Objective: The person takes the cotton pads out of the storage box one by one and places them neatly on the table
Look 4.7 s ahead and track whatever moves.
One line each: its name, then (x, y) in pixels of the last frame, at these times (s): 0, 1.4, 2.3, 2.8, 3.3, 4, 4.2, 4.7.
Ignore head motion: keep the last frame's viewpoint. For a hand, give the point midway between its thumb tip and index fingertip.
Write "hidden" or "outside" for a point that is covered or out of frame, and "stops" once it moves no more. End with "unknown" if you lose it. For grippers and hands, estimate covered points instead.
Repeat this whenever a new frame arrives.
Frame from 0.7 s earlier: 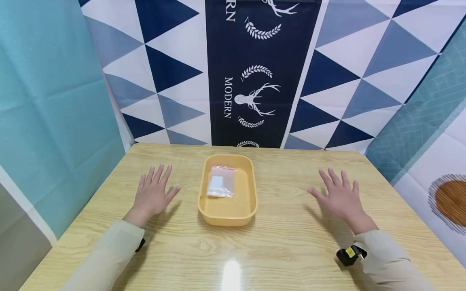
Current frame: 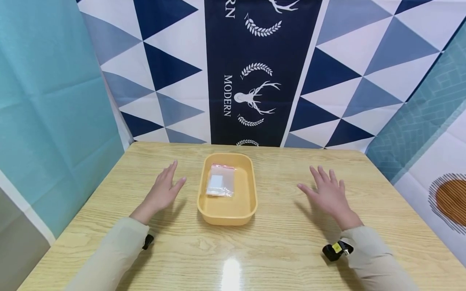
left hand: (187, 168) (212, 180) stops
right hand: (314, 175) (290, 167) (273, 153) (266, 149) (257, 149) (247, 147) (242, 149) (231, 156)

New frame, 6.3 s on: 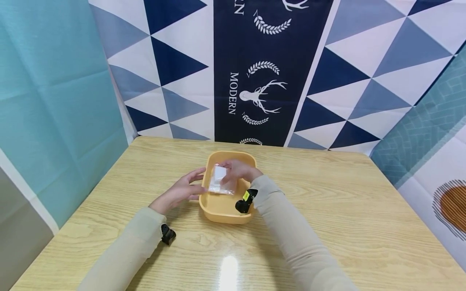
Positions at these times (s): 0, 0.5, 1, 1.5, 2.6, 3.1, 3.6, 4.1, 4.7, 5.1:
cotton pad in clear zip bag: (224, 174) (224, 166) (231, 165) (242, 170) (276, 179) (282, 181) (279, 181) (276, 182) (276, 188) (273, 188)
right hand: (227, 176) (228, 167) (234, 166) (243, 170) (276, 179) (284, 181) (282, 182) (279, 184) (278, 186) (282, 176)

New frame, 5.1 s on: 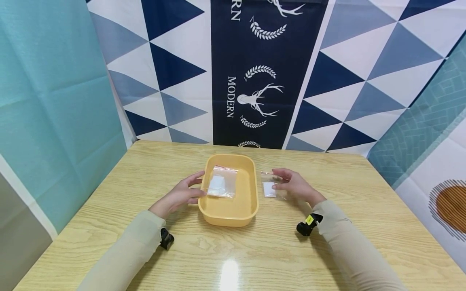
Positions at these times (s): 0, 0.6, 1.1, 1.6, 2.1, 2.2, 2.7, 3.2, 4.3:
right hand: (280, 178) (275, 170) (266, 164) (256, 159) (245, 151) (244, 150) (238, 147) (228, 157) (223, 182)

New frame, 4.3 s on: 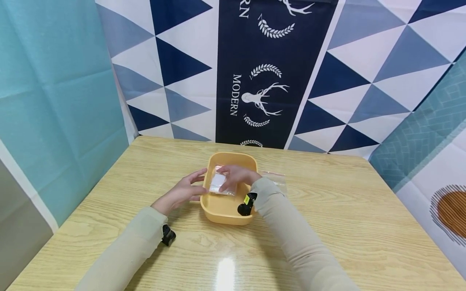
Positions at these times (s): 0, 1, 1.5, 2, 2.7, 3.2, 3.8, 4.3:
cotton pad in clear zip bag: (222, 181) (226, 173) (229, 166) (235, 170) (251, 176) (266, 185) (279, 203) (280, 217)
right hand: (225, 181) (230, 174) (233, 168) (237, 171) (253, 178) (269, 187) (282, 205) (282, 218)

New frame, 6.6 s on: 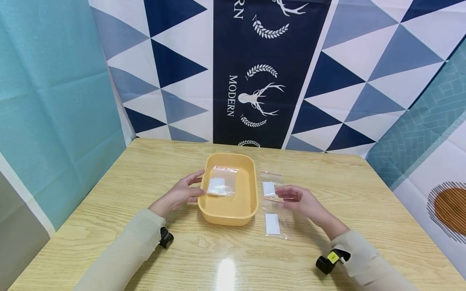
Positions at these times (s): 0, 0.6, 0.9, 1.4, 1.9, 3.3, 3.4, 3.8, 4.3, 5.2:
right hand: (285, 197) (278, 183) (273, 177) (265, 168) (254, 162) (235, 151) (234, 153) (224, 164) (221, 177) (225, 181)

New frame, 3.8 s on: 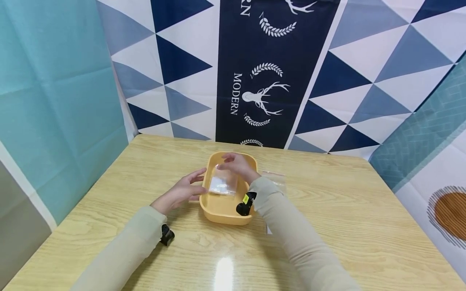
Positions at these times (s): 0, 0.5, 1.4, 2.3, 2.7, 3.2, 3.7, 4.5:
cotton pad in clear zip bag: (224, 181) (224, 181) (222, 177) (233, 164) (242, 169) (261, 178) (284, 190) (308, 201)
right hand: (227, 163) (224, 176) (227, 180) (236, 166) (243, 171) (262, 179) (284, 191) (309, 201)

